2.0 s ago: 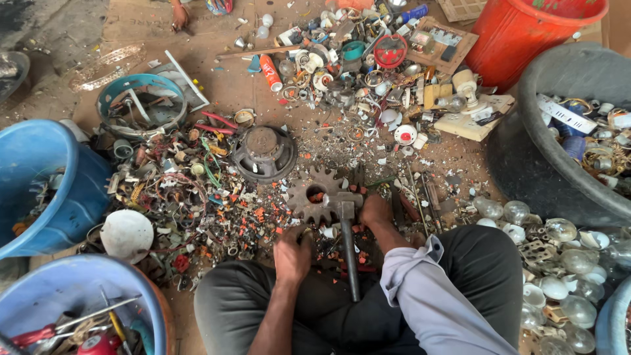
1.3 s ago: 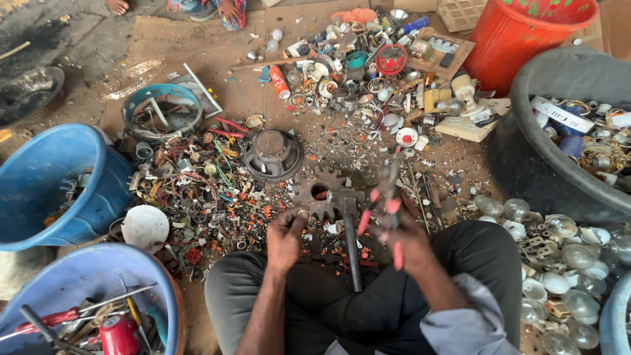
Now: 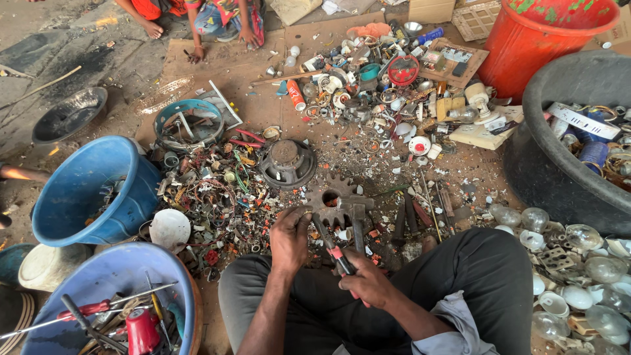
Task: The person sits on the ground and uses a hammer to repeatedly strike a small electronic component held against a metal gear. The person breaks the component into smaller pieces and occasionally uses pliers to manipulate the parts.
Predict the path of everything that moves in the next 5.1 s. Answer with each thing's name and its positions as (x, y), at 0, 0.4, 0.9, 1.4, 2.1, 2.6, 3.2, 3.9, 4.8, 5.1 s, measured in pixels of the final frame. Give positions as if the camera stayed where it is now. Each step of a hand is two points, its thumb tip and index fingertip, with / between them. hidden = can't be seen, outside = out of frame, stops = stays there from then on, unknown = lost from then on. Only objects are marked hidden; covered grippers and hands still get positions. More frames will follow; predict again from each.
small round brass component: (308, 214) (309, 215) hidden hidden hidden (302, 224) (301, 227) (300, 230) (296, 221) (297, 221)
left hand: (308, 215)/(310, 208) (309, 216)/(309, 208) (300, 216)/(308, 215) (292, 212)/(301, 219) (299, 214)/(307, 216) (297, 218)/(302, 215) (288, 217)/(291, 215) (292, 219)/(297, 218) (288, 217)/(293, 214) (290, 217)/(294, 214)
right hand: (345, 285)/(333, 253) (343, 283)/(333, 258) (345, 279)/(336, 255) (345, 286)/(335, 269) (343, 284)/(334, 270) (346, 279)/(336, 261) (345, 284)/(332, 262) (340, 284)/(332, 272) (340, 284)/(325, 256) (340, 285)/(326, 262)

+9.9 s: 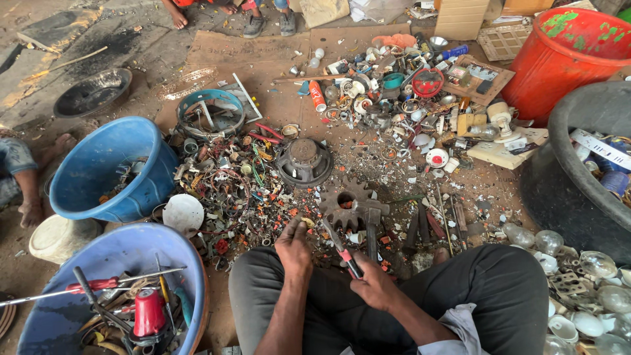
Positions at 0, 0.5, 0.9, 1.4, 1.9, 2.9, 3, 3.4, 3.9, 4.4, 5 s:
red and black handled pliers: (344, 252) (349, 255) (350, 266) (354, 278) stops
tangle of gold jewellery and wire: hidden hidden hidden hidden hidden (431, 134) (434, 137) (438, 141) (411, 184) (402, 200) (395, 218)
small red plastic piece: hidden hidden hidden hidden hidden hidden hidden hidden (411, 207) (393, 215) hidden
left hand: (303, 223)/(302, 214) (304, 224)/(304, 219) (332, 237)/(324, 217) (340, 230)/(339, 232) (335, 227)/(330, 222) (324, 227)/(322, 227) (324, 225)/(322, 224) (328, 226)/(326, 223) (336, 229)/(333, 227) (356, 241)/(359, 251) (374, 263)/(376, 264)
right hand: (353, 282)/(342, 255) (357, 279)/(348, 267) (355, 273)/(362, 277) (490, 194)/(487, 190) (456, 168)/(455, 161) (456, 153)/(455, 152) (454, 163)/(450, 163) (439, 195)/(436, 198) (395, 254)/(399, 251) (372, 273)/(370, 262) (388, 251)/(396, 241)

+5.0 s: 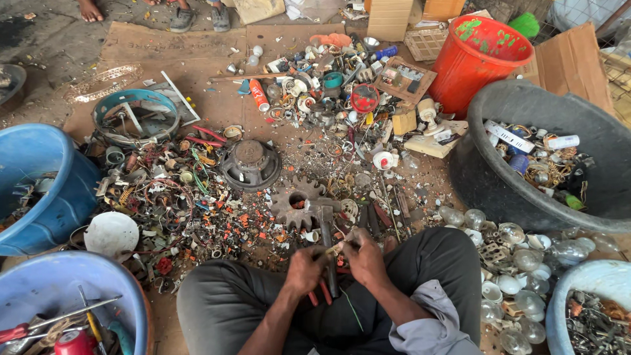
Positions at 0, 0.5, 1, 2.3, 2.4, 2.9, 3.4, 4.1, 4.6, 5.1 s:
red and black handled pliers: (315, 281) (315, 281) (315, 281) (315, 281) (315, 281) (315, 281) (308, 268) (322, 278) (323, 270) (320, 252)
tangle of gold jewellery and wire: (345, 211) (347, 213) (349, 212) (349, 212) (350, 212) (351, 214) (341, 229) (342, 238) stops
small red plastic piece: hidden hidden hidden hidden hidden (331, 228) (322, 227) (309, 237) stops
left hand: (329, 258)/(331, 259) (306, 244)/(305, 240) (312, 242)/(316, 248) (312, 246)/(317, 244) (304, 245)/(311, 244) (279, 238)/(274, 255) (255, 226)/(247, 232) (240, 216)/(235, 227) (224, 221)/(217, 232) (220, 226)/(213, 243)
right hand: (341, 244)/(348, 233) (334, 244)/(337, 238) (344, 232)/(339, 230) (337, 246)/(329, 231) (339, 240)/(333, 225) (338, 234)/(338, 221) (308, 278)/(316, 267) (352, 310)/(323, 278) (341, 297)/(328, 281) (332, 279)/(316, 255)

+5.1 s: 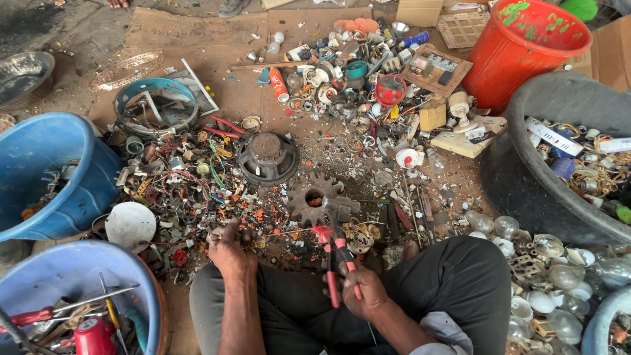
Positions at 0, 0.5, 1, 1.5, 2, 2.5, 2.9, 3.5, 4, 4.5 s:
red and black handled pliers: (336, 251) (343, 260) (335, 259) (336, 257) (335, 258) (329, 262) (330, 262) (329, 263) (348, 259) (388, 215)
tangle of gold jewellery and wire: (359, 237) (361, 236) (359, 243) (361, 241) (356, 242) (354, 245) (354, 245) (352, 246) (308, 231) (270, 223)
small red plastic piece: (322, 233) (334, 236) (307, 214) (305, 213) (294, 218) (289, 220) (290, 220) (295, 214) (279, 208) (251, 205)
left hand: (235, 221)/(228, 237) (297, 228)/(298, 226) (315, 220)/(313, 232) (317, 216)/(311, 229) (307, 222)/(315, 235) (301, 222)/(309, 232) (302, 222)/(310, 234) (305, 216)/(304, 229) (286, 214)/(297, 216) (254, 215)/(253, 205)
right hand: (347, 282)/(332, 255) (338, 281)/(337, 275) (337, 293)/(336, 283) (336, 294)/(336, 288) (341, 291)/(329, 268) (338, 299)/(324, 278) (325, 284)/(321, 290) (326, 283)/(324, 298) (344, 279)/(340, 287) (385, 246)/(383, 240)

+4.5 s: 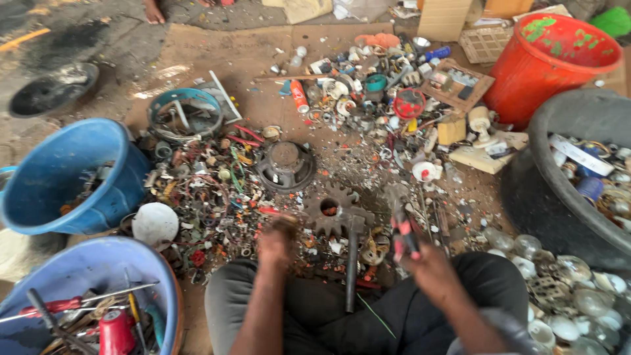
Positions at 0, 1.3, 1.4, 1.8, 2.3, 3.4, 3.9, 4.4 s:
red and black handled pliers: (402, 226) (416, 230) stops
tangle of gold jewellery and wire: (286, 229) (379, 251) (382, 248) (381, 252) (378, 252) (371, 253) stops
left hand: (271, 220)/(270, 211) (367, 236)/(371, 230) (363, 237)/(364, 230) (362, 246)/(361, 249) (340, 239)/(330, 239) (352, 246)/(356, 237) (361, 259)/(362, 250) (367, 255)/(363, 246)
right hand: (399, 258)/(397, 251) (384, 244)/(384, 233) (388, 242)/(385, 236) (392, 242)/(385, 247) (394, 243)/(387, 245) (380, 257)/(381, 248) (375, 263)/(373, 240) (378, 258)/(381, 254)

